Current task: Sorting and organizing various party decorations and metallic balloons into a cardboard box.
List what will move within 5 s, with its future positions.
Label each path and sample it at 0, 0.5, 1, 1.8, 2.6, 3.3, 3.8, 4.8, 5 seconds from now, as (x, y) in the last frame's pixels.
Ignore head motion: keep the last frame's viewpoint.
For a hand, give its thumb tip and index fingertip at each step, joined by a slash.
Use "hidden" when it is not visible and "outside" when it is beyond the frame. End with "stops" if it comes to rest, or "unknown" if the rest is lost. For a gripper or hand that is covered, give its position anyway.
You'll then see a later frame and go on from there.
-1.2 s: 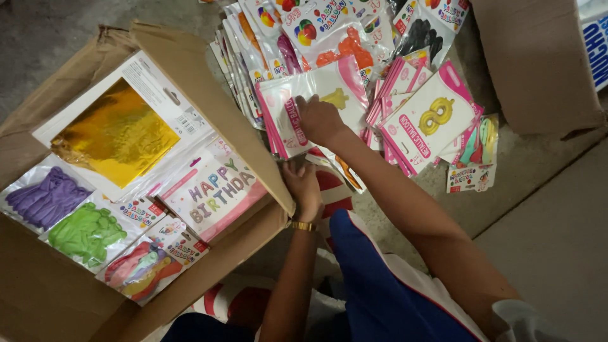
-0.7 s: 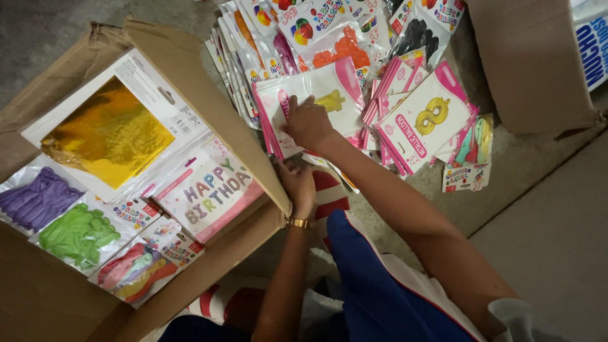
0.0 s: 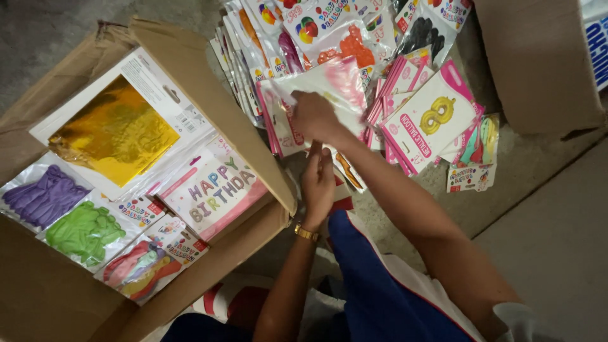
gold foil number balloon packet: (313, 105) (328, 81) (345, 70) (123, 102) (94, 108) (93, 107) (98, 111) (97, 107) (97, 107)
left hand: (328, 155)/(320, 137) (311, 141)/(292, 131) (323, 149)/(310, 142) (120, 187)/(115, 185) (82, 173)/(49, 152) (93, 165)/(71, 137) (95, 166)/(82, 148) (303, 147)/(288, 140) (294, 143)/(273, 139)
right hand: (296, 114)/(299, 96) (367, 71)/(373, 55) (398, 40)/(422, 39) (208, 72)/(218, 36) (155, 77)/(134, 31) (148, 115)/(107, 77) (151, 108)/(127, 81) (294, 100)/(285, 84) (284, 102)/(282, 84)

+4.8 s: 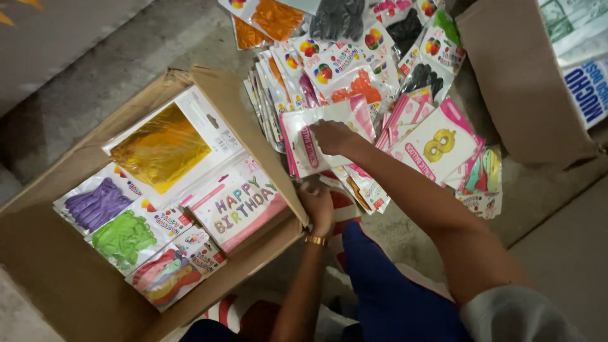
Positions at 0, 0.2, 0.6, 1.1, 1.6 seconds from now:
gold foil number balloon packet: (330, 135) (330, 135) (326, 134) (323, 138) (333, 122)
left hand: (327, 185)/(313, 178) (319, 182)/(299, 177) (314, 181)/(296, 168) (315, 172)/(319, 161) (329, 165)/(311, 152)
right hand: (321, 144)/(313, 130) (311, 146)/(310, 131) (282, 155)/(303, 121) (300, 152)/(304, 135) (341, 107)/(333, 84)

